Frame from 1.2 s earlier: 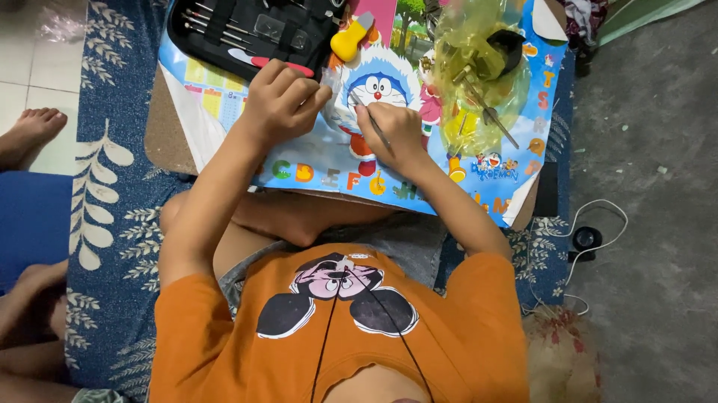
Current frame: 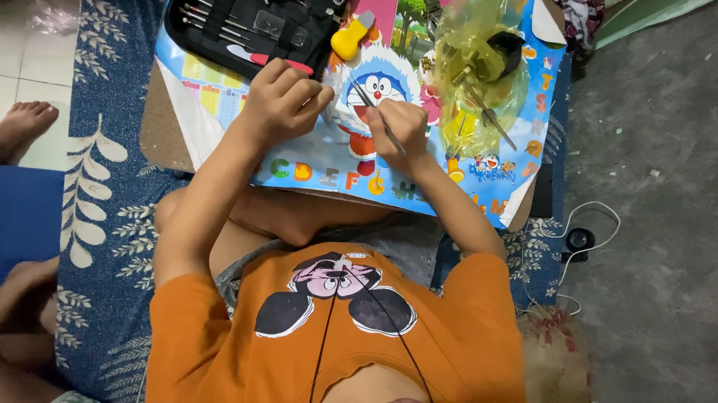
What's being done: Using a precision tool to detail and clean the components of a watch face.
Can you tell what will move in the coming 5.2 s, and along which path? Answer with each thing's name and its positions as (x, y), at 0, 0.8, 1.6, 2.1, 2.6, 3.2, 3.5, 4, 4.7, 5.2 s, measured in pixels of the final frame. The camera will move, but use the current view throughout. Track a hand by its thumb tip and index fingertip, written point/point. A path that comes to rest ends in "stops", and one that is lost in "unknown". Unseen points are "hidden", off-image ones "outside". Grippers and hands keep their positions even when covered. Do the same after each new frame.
metal tweezers: (378, 116) (364, 120) (364, 122) (372, 121) (376, 116) (380, 109) (378, 108) (376, 110) (378, 124) (378, 128)
right hand: (372, 109)/(380, 129) (353, 105)/(370, 124) (356, 106)/(367, 122) (369, 113)/(376, 132) (372, 107)/(379, 125) (367, 100)/(380, 115) (366, 98)/(379, 113) (364, 100)/(380, 116) (373, 116)/(380, 134) (372, 120)/(380, 133)

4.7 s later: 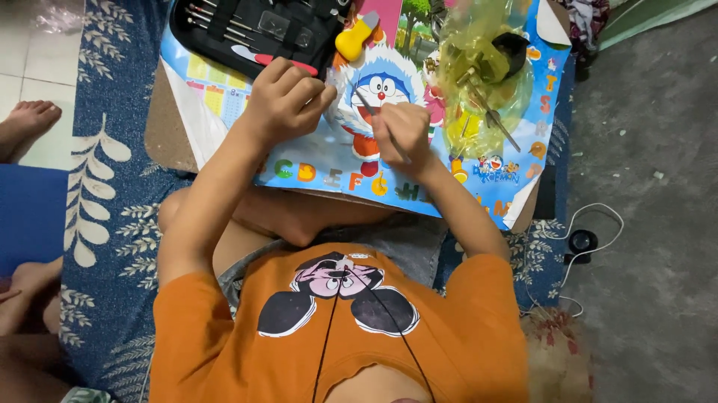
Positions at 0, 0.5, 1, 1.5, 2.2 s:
right hand: (376, 116)/(383, 134) (376, 120)/(383, 134) (380, 100)/(390, 120) (374, 102)/(381, 119) (375, 123)/(382, 140)

